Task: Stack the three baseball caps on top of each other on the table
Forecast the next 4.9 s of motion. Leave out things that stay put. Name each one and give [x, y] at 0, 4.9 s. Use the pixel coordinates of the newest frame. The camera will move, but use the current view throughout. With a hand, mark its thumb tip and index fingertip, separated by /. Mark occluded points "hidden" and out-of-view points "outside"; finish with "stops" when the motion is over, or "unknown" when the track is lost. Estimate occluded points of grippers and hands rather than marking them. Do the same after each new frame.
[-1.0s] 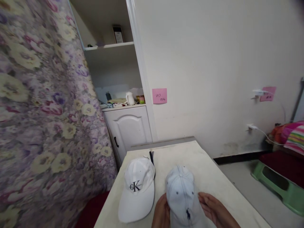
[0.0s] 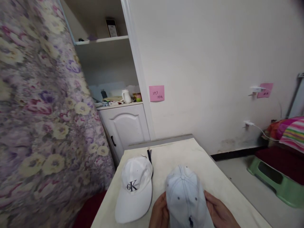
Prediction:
light blue baseball cap with dark pony logo: [187, 202] outside
right hand: [205, 191]/[198, 193] [217, 201]/[211, 199]

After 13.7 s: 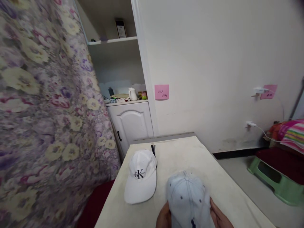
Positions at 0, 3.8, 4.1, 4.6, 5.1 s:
light blue baseball cap with dark pony logo: [190, 204] [143, 176] stops

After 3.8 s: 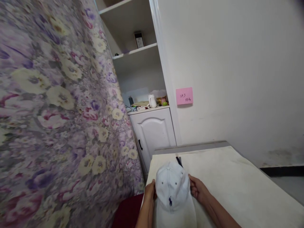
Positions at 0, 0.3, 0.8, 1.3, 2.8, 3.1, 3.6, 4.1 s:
right hand: [187, 174]/[186, 176] [185, 174]/[185, 176] [181, 170]/[181, 171] [189, 177]/[189, 179] [197, 221]/[194, 214] [198, 222]/[194, 215] [198, 215]/[193, 212] [196, 218]/[191, 212]

